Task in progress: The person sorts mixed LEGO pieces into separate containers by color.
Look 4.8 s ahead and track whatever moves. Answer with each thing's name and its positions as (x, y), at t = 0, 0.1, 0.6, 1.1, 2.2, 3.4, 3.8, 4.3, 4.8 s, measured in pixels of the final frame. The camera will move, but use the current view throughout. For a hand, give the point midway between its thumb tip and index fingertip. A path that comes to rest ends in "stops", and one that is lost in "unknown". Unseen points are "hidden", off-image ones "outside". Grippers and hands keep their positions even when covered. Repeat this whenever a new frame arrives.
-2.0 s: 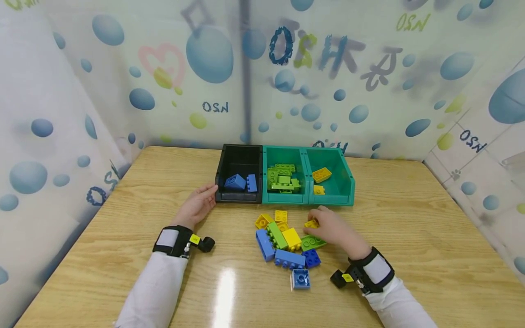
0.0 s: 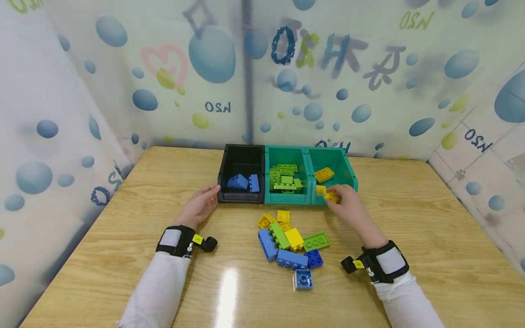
small yellow LEGO brick: (331, 196) (331, 192) (331, 183) (329, 185) stops
right hand: (323, 196) (324, 191) (323, 182) (324, 184) (322, 182) (320, 195) (315, 204) (308, 227) (308, 242)

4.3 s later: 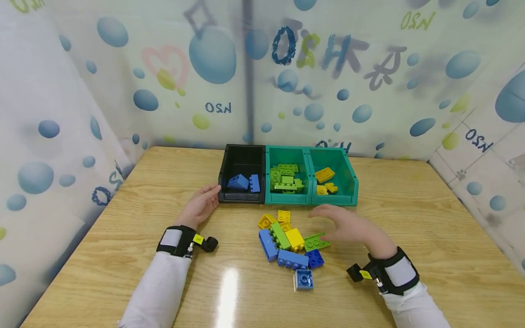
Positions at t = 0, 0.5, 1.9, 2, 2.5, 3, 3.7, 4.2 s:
flat green LEGO plate: (317, 241) (316, 241) (314, 234) (315, 231) (308, 202) (287, 174) (281, 171) (284, 168)
right hand: (309, 227) (309, 243) (306, 236) (306, 233) (300, 205) (285, 176) (282, 173) (280, 176)

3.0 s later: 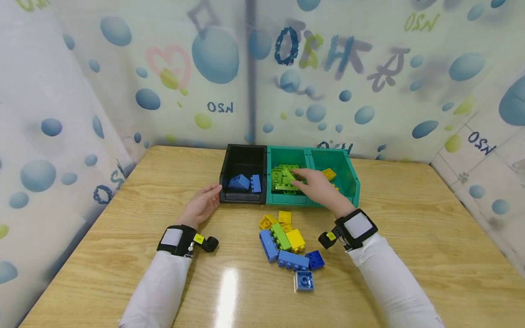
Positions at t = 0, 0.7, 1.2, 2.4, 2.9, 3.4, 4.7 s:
right hand: (286, 177) (283, 174) (281, 176) (292, 208) (288, 230) (287, 237) (285, 239)

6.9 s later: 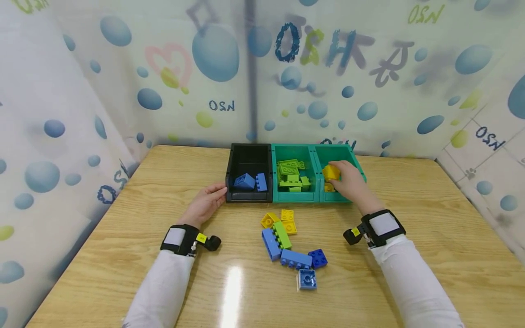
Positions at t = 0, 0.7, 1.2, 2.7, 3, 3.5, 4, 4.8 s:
dark blue square LEGO brick: (318, 259) (318, 259) (318, 259) (318, 259) (318, 259) (316, 259) (316, 257) (321, 233)
right hand: (326, 171) (321, 175) (322, 176) (306, 252) (306, 264) (306, 265) (309, 264) (310, 236)

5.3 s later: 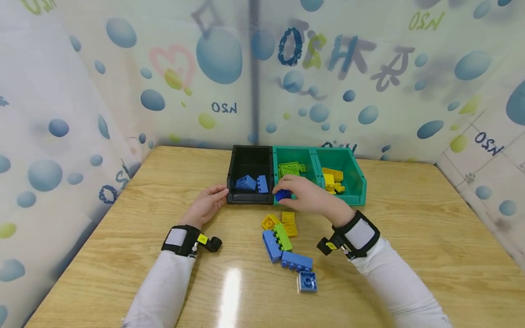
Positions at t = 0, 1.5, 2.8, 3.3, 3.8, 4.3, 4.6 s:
dark blue square LEGO brick: (283, 195) (259, 190) stops
right hand: (272, 199) (252, 191) (277, 197) (282, 212) (285, 223) (282, 251) (284, 260)

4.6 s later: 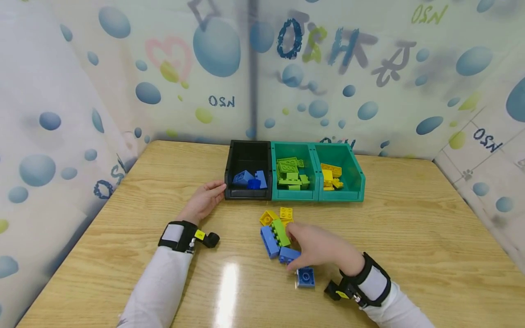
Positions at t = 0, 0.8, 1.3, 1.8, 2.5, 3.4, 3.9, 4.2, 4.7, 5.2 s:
long light blue LEGO brick: (293, 257) (292, 256) (294, 250) (297, 246) (289, 234) (249, 175) (245, 173) (239, 179) stops
right hand: (282, 257) (283, 261) (284, 254) (285, 251) (280, 238) (245, 177) (240, 178) (236, 182) (244, 187) (244, 187)

